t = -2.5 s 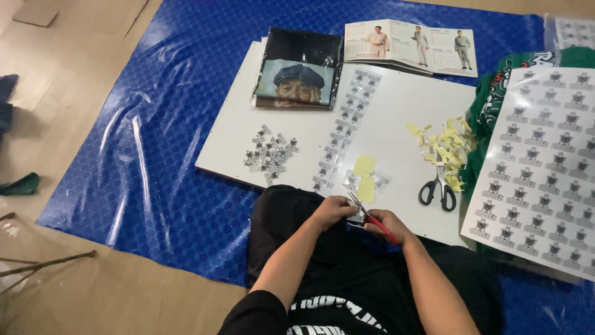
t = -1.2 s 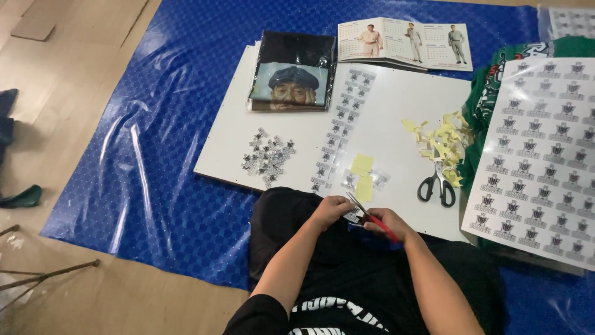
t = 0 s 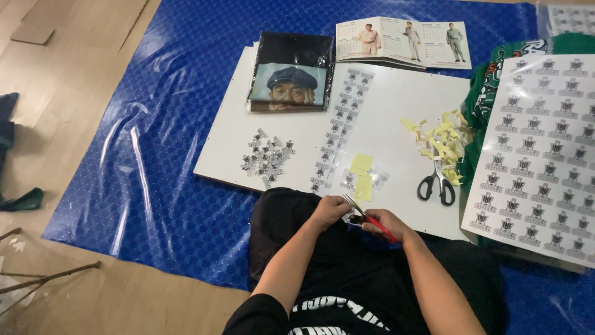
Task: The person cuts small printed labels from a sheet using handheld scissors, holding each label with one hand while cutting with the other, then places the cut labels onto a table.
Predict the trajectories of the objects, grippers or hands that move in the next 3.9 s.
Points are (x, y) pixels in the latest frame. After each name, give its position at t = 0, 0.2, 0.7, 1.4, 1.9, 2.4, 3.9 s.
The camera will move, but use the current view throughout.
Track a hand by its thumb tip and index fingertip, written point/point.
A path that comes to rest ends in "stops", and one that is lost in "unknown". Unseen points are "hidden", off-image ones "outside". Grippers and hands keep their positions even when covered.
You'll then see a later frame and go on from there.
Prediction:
small printed label: (351, 216) (351, 215) (350, 215) (350, 214) (349, 214) (348, 214) (341, 199)
right hand: (359, 228)/(363, 226) (359, 226)/(363, 225) (357, 228)/(358, 221) (355, 227)/(357, 222) (353, 226)/(356, 221) (352, 224)/(355, 222) (350, 220)/(353, 216)

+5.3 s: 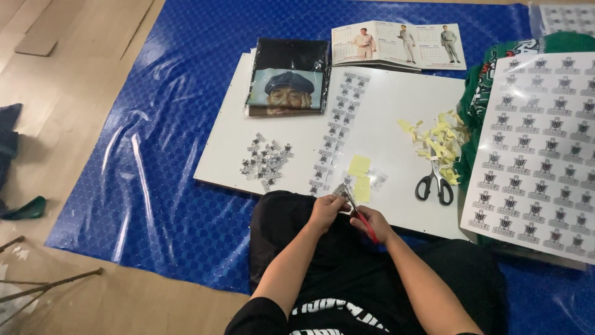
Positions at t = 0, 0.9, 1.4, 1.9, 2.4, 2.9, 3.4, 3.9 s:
small printed label: (341, 194) (343, 197) (346, 198) (346, 197) (345, 198) (345, 198) (346, 203) (348, 205)

